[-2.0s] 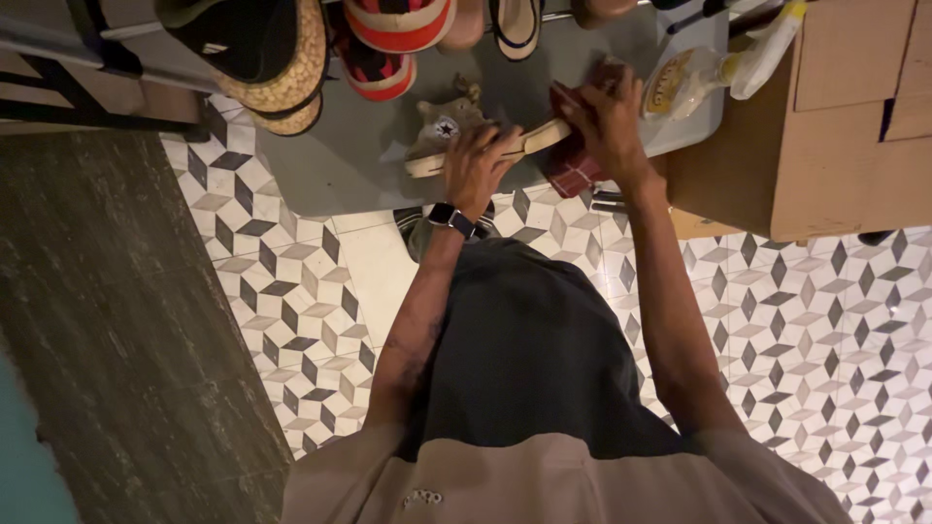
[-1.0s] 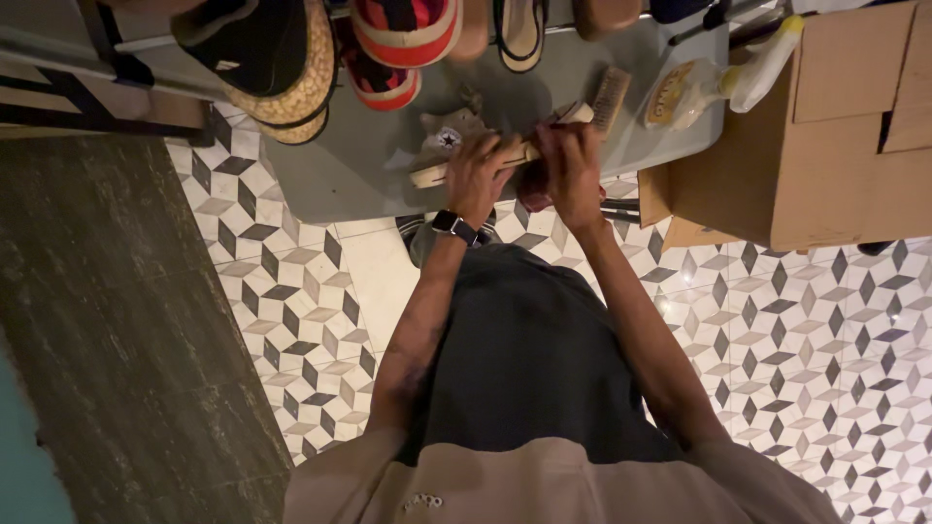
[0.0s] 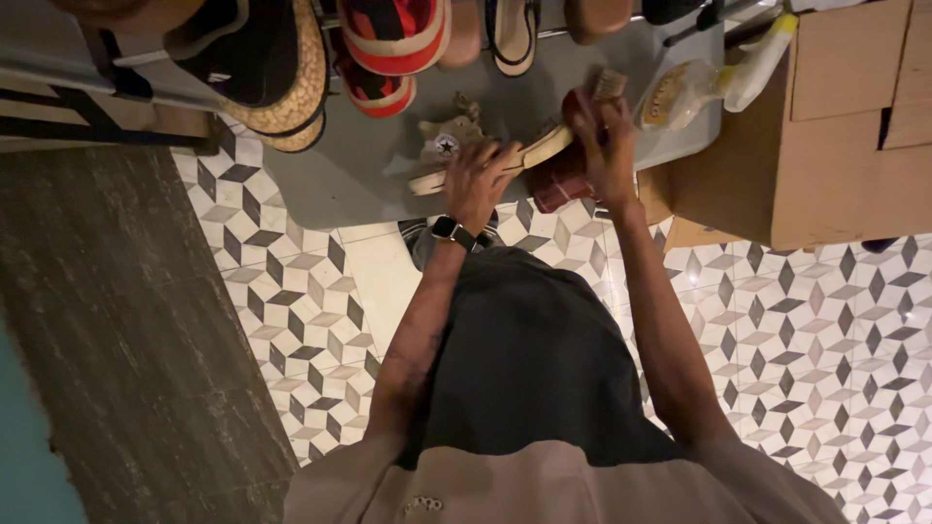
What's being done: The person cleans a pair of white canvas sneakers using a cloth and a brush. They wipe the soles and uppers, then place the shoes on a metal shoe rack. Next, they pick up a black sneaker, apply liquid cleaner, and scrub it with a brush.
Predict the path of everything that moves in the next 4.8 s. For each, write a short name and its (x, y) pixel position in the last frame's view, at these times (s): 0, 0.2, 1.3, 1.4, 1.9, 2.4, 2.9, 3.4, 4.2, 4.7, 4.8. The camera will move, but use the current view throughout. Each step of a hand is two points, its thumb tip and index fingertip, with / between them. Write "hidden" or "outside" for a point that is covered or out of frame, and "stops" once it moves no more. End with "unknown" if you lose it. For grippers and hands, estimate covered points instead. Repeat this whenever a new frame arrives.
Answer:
right hand: (579, 123)/(585, 108) (592, 101)/(599, 88) (582, 123)/(576, 97) (569, 134)/(557, 110) (564, 122)/(570, 111) (555, 132)/(554, 120) (597, 97)/(589, 89) (571, 133)/(568, 114) (564, 137)/(564, 118) (541, 161)/(547, 125) (574, 121)/(573, 101)

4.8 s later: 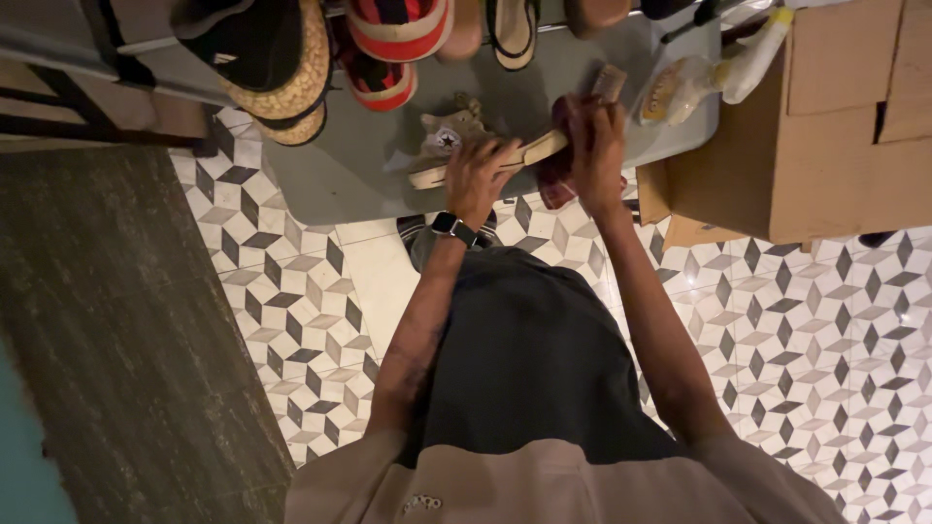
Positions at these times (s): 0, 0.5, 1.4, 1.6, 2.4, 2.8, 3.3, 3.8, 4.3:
maroon checked cloth: (559, 166) (552, 146) (564, 167) (552, 162) (547, 165) (544, 172) (512, 158) (502, 165) (507, 193)
left hand: (512, 170)/(516, 138) (512, 170)/(512, 141) (513, 170)/(514, 137) (511, 170)/(511, 138) (507, 167)/(505, 139) (513, 166)/(509, 135) (485, 163)/(488, 133) (485, 156)/(484, 117) (485, 178)/(487, 135)
right hand: (574, 121)/(574, 101) (528, 171)/(530, 151) (590, 126)/(597, 120) (549, 152)/(552, 132) (538, 157)/(535, 138) (560, 120)/(565, 111) (505, 163)/(499, 142) (502, 162)/(496, 152) (516, 166)/(516, 153)

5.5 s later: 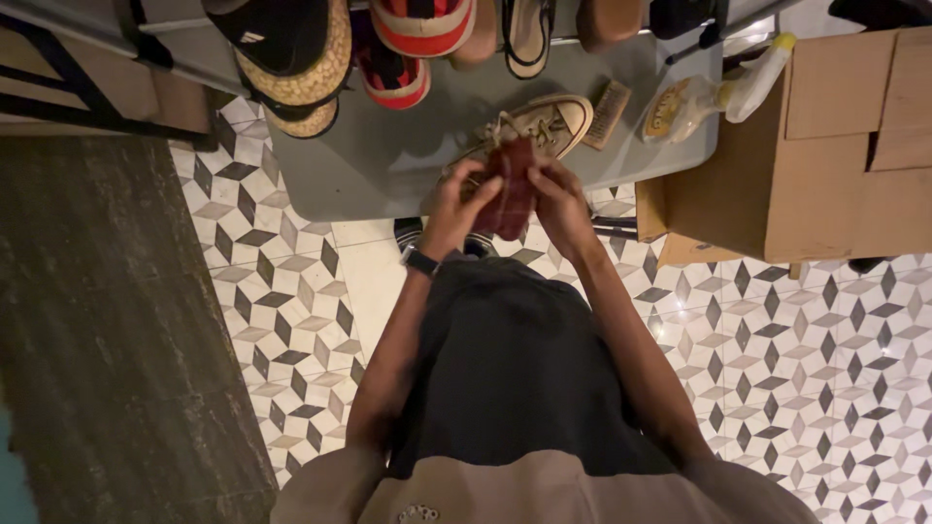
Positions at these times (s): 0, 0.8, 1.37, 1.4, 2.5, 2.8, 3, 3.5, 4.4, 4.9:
white canvas high-top sneaker: (530, 132) (531, 137) (517, 119) (518, 119) (531, 145) (534, 143) (529, 142) (519, 159) (546, 140) (541, 143)
maroon checked cloth: (508, 189) (469, 191) (499, 189) (498, 190) (466, 180) (489, 186) (490, 190) (481, 206) (505, 173) (499, 155)
left hand: (496, 183)/(488, 171) (454, 175)/(438, 159) (481, 180)/(463, 159) (479, 181)/(459, 161) (457, 161)/(448, 156) (489, 163)/(479, 152) (485, 173)/(477, 159) (465, 186)/(460, 175) (490, 142)/(481, 131) (513, 177)/(537, 147)
right hand: (533, 170)/(522, 160) (494, 167)/(504, 154) (533, 142)/(535, 137) (534, 140)/(536, 136) (575, 165)/(566, 159) (574, 168)/(573, 151) (549, 171)/(556, 147) (563, 168)/(562, 154) (541, 177)/(558, 130) (543, 180)/(547, 146)

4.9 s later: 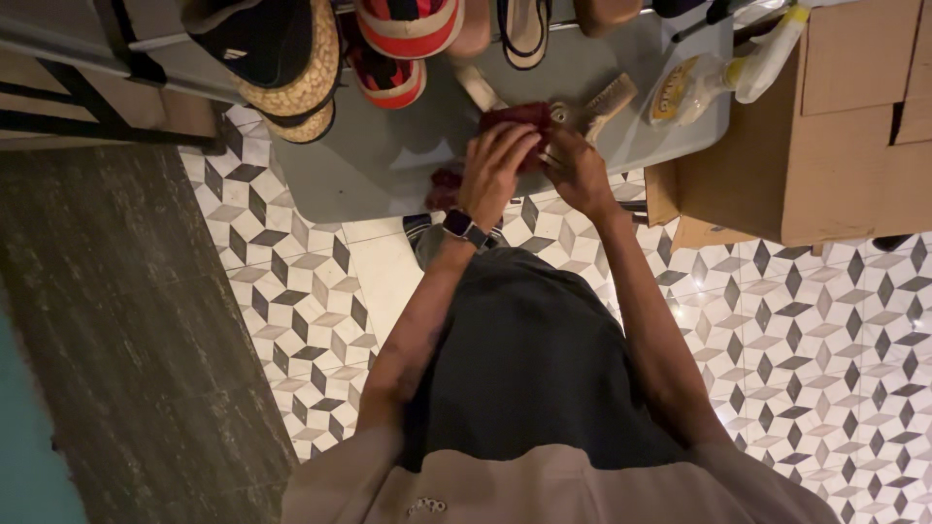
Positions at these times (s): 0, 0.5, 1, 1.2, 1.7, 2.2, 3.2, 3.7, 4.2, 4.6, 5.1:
white canvas high-top sneaker: (539, 127) (530, 136) (537, 131) (531, 135) (535, 131) (535, 134) (533, 138) (534, 136) (525, 145) stops
maroon checked cloth: (495, 143) (469, 127) (492, 139) (487, 127) (494, 151) (499, 143) (483, 143) (489, 167) (451, 171) (477, 152) (452, 176)
left hand: (511, 164)/(534, 132) (475, 139)/(493, 100) (499, 159)/(524, 118) (479, 143)/(498, 104) (533, 193)/(539, 132) (520, 151)/(537, 120) (507, 147)/(517, 124) (532, 168)/(545, 146) (429, 129)/(426, 112) (496, 156)/(499, 132) (430, 115)/(432, 113)

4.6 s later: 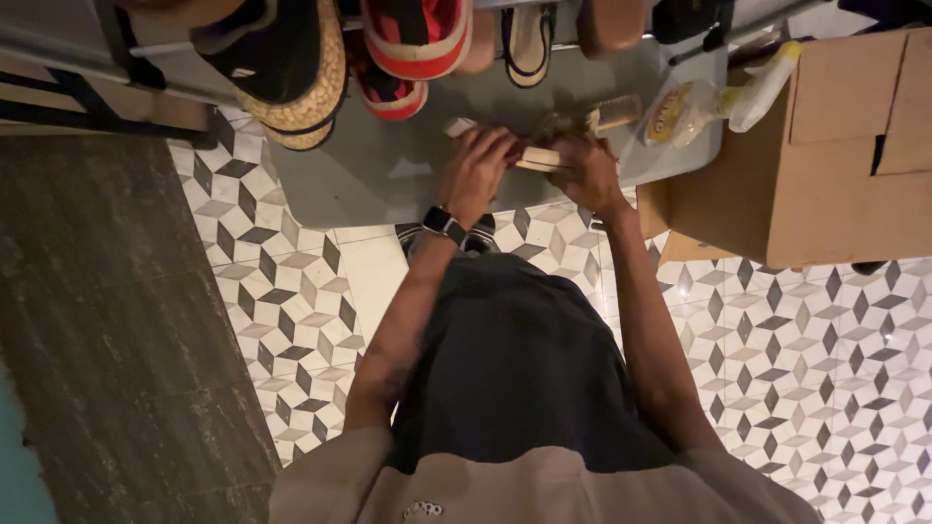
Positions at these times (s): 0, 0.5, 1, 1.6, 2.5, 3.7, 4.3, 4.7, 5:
maroon checked cloth: (486, 157) (458, 178) (478, 172) (469, 179) (480, 172) (468, 178) (493, 158) (479, 181) (478, 180)
left hand: (505, 162)/(509, 138) (439, 116)/(441, 115) (488, 159)/(494, 136) (440, 134)/(439, 127) (481, 149)/(485, 123) (451, 127)/(447, 111) (526, 173)/(545, 146) (470, 128)/(466, 114) (470, 129)/(471, 113)

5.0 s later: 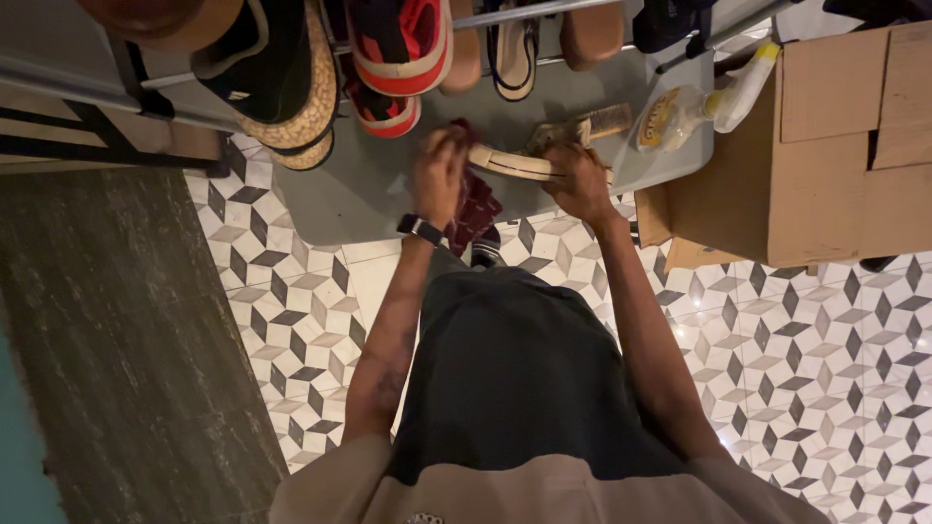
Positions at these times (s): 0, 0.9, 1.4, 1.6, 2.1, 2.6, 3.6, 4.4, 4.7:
maroon checked cloth: (470, 196) (478, 194) (485, 181) (495, 171) (491, 176) (482, 180) stops
left hand: (460, 148)/(461, 133) (484, 169)/(486, 147) (532, 187)/(544, 162) (510, 173)/(515, 155) (501, 171)/(504, 149) (523, 185)/(535, 158) (531, 184)/(543, 157) (531, 191)/(535, 165) (527, 182)/(537, 161)

